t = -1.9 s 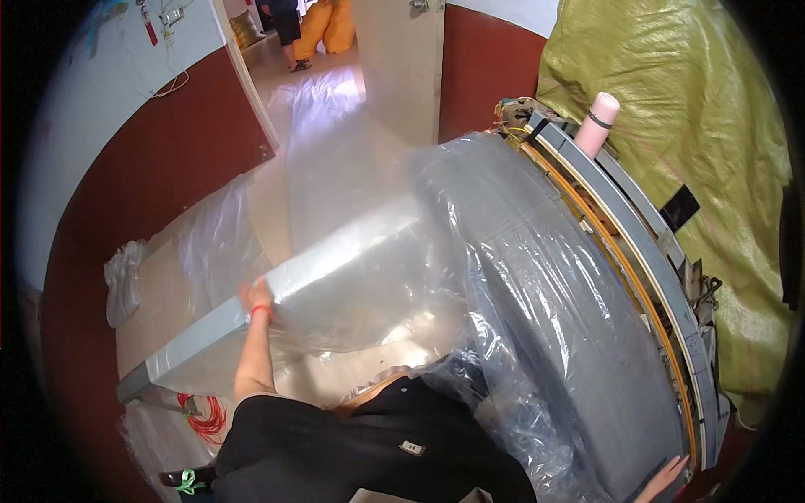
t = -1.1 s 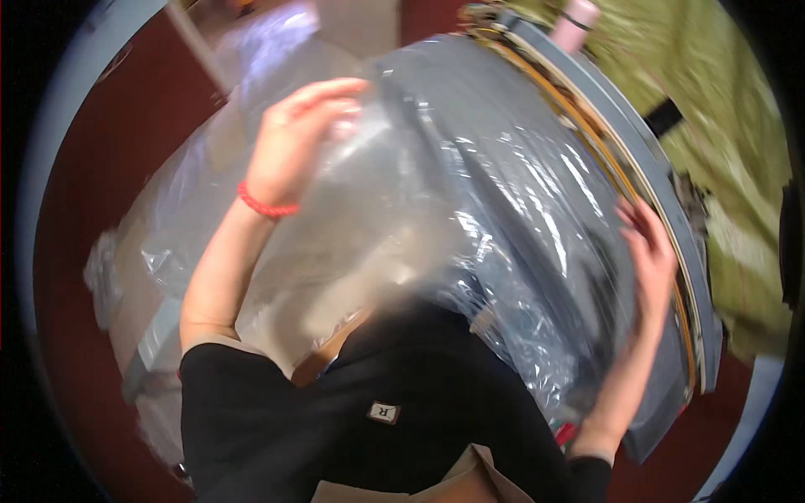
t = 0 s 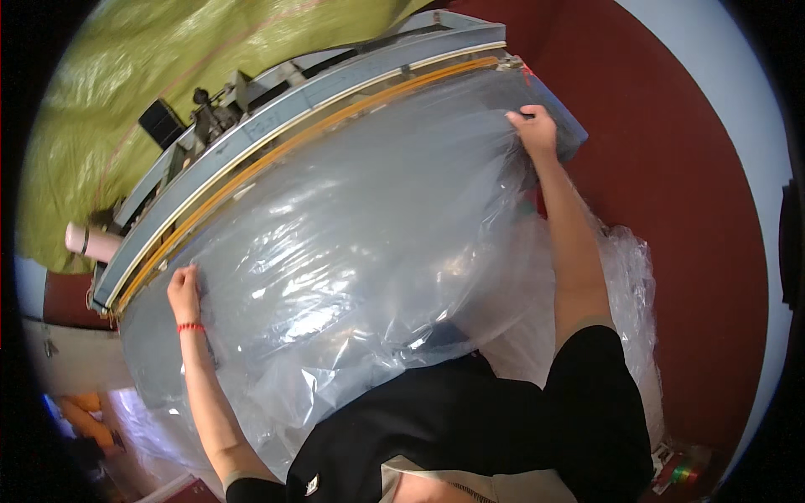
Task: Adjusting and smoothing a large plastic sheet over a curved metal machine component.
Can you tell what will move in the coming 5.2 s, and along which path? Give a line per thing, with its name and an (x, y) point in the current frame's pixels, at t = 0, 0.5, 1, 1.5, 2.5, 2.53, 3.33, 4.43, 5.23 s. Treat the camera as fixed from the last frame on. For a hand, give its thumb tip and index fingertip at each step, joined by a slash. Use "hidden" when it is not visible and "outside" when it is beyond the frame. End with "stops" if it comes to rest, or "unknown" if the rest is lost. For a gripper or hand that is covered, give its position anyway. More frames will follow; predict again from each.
large clear plastic sheet: (358, 283) (355, 272) (355, 258) (351, 263) (329, 323) (331, 325) (315, 320) (344, 283) (344, 286)
left hand: (190, 264)/(194, 276) (181, 271)/(185, 280) (174, 271)/(178, 278) (170, 277)/(175, 281) (186, 363)/(186, 365) (180, 367)/(180, 369) (148, 316)/(147, 319) (129, 299)/(135, 302) (128, 298)/(130, 294)
right hand: (512, 116)/(524, 112) (506, 115)/(520, 96) (512, 90)/(524, 73) (512, 126)/(520, 114) (474, 95)/(479, 95) (485, 93)/(490, 92) (535, 89)/(539, 89) (504, 68)/(505, 68) (504, 48)/(500, 58)

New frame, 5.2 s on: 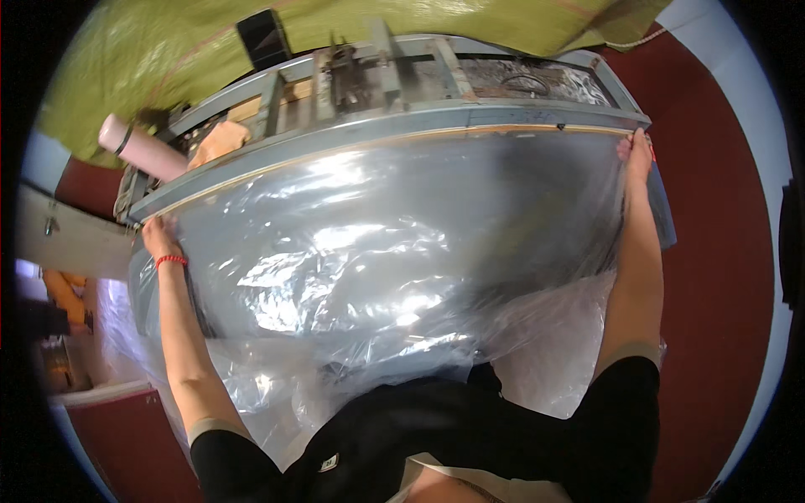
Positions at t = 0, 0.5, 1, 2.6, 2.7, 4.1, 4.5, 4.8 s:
large clear plastic sheet: (390, 277) (332, 335) (288, 371) (313, 347) (312, 347) (352, 365) (250, 352) (299, 317)
left hand: (158, 214)/(162, 210) (167, 286)/(166, 282) (172, 342)/(167, 329) (305, 365)/(305, 363) (305, 365)/(305, 363) (209, 354)/(208, 351) unknown
right hand: (640, 131)/(631, 137) (667, 169)/(676, 162) (254, 283)/(263, 277) (343, 221)/(353, 219) (344, 221)/(354, 218) (699, 223)/(698, 225) (661, 181)/(660, 180) (650, 187)/(651, 189)

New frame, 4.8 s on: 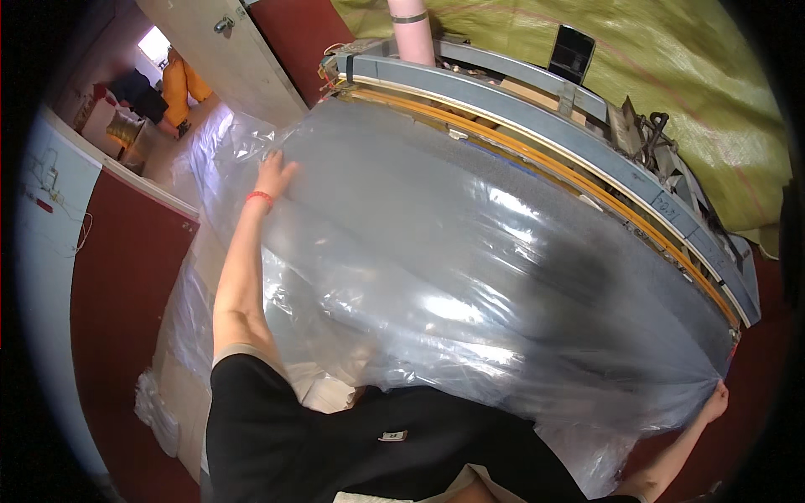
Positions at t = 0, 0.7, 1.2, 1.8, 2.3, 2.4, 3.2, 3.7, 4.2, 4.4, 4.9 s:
large clear plastic sheet: (453, 283) (554, 333) (573, 370) (458, 274) (425, 278) (456, 271) (479, 321) (546, 326) (563, 311) (568, 311) (553, 314)
left hand: (291, 165)/(282, 152) (399, 106)/(396, 99) (690, 377)/(687, 371) (467, 395)/(492, 390) (222, 101)/(216, 82) (368, 183)/(382, 159) (417, 175)/(417, 154) (391, 107)/(396, 115) (388, 95)/(385, 101) (378, 95)/(379, 99) (391, 108)/(393, 111)
right hand: (721, 380)/(720, 383) (721, 354)/(720, 357) (722, 365)/(721, 368) (725, 364)/(724, 362) (725, 365)/(724, 365) (723, 376)/(724, 372) (735, 387)/(733, 385) (745, 370)/(741, 369) (734, 322)/(730, 327) (738, 329)/(732, 330) (736, 343)/(735, 342)

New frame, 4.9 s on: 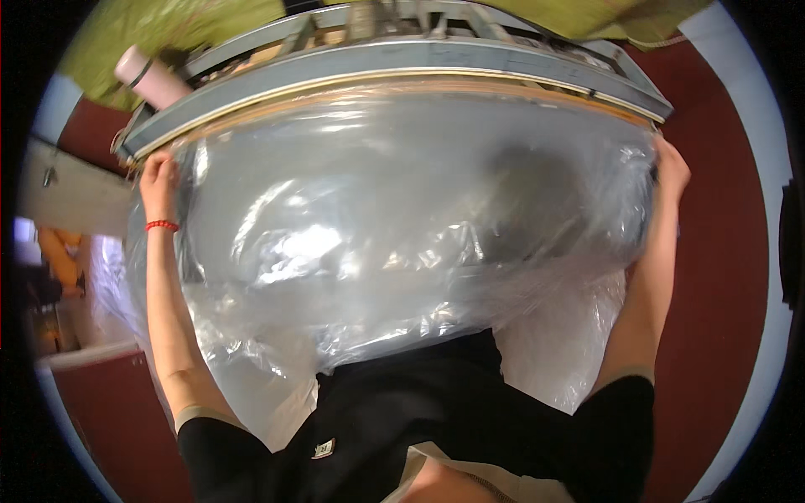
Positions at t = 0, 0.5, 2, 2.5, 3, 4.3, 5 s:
large clear plastic sheet: (402, 233) (297, 299) (432, 269) (470, 270) (452, 259) (399, 259) (421, 218)
left hand: (168, 157)/(171, 157) (151, 232)/(151, 230) (161, 171)/(150, 175) (600, 218)/(592, 213) (268, 253)/(283, 189) (236, 158)/(235, 159) (179, 139)/(183, 143)
right hand: (658, 140)/(657, 139) (268, 161)/(271, 119) (674, 201)/(678, 208) (662, 188)/(665, 195) (661, 186)/(665, 192) (705, 189)/(700, 188) (634, 117)/(634, 123)

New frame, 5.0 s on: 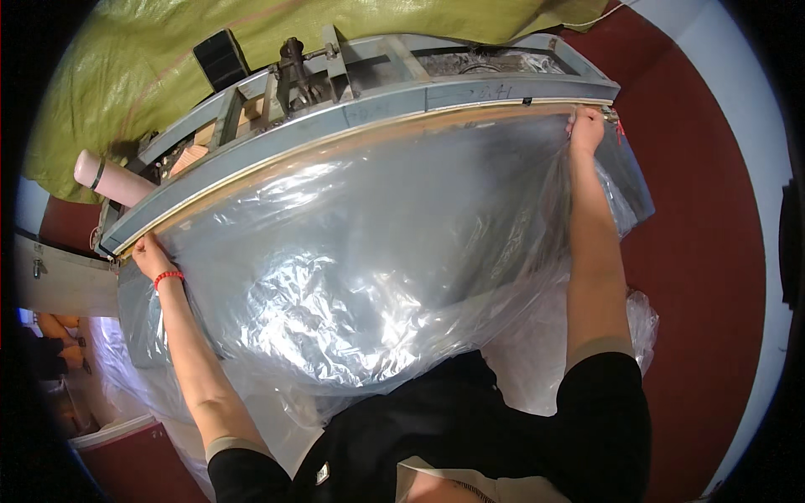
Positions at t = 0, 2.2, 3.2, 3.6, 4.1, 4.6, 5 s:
large clear plastic sheet: (377, 270) (356, 297) (310, 322) (316, 313) (435, 274) (443, 283) (410, 323)
left hand: (145, 231)/(149, 234) (175, 356)/(158, 336) (144, 297)/(138, 284) (134, 271)/(131, 272) (342, 183)/(346, 177) (609, 209)/(604, 203) (342, 410)/(351, 396)
right hand: (580, 105)/(582, 111) (622, 147)/(622, 153) (636, 151)/(640, 153) (640, 154)/(645, 157) (628, 152)/(630, 156) (622, 146)/(620, 150) (628, 148)/(628, 146)

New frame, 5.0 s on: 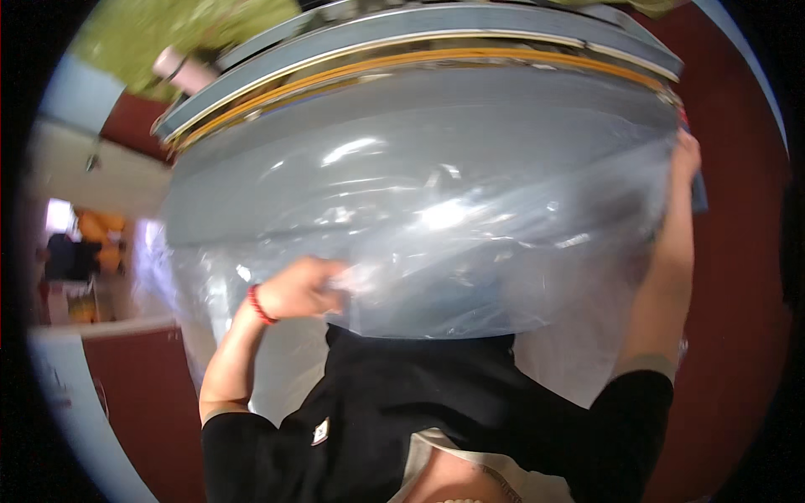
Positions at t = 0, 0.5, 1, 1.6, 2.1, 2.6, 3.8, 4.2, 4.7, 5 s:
large clear plastic sheet: (434, 239) (324, 227) (360, 226) (370, 240) (405, 189) (421, 176) (384, 215) (356, 228) (359, 225) (360, 221)
left hand: (340, 298)/(353, 287) (104, 233)/(99, 207) (226, 211)/(217, 191) (226, 186)/(220, 186) (190, 159)/(197, 165) (193, 142)/(197, 149) (253, 227)/(239, 205) (215, 184)/(209, 171) (238, 190)/(235, 188) (234, 152)/(233, 154)
right hand: (679, 132)/(680, 131) (680, 133)/(683, 138) (682, 134)/(685, 140) (719, 156)/(712, 155) (682, 112)/(680, 112) (645, 85)/(643, 91) (607, 127)/(611, 132) (651, 147)/(654, 155) stops

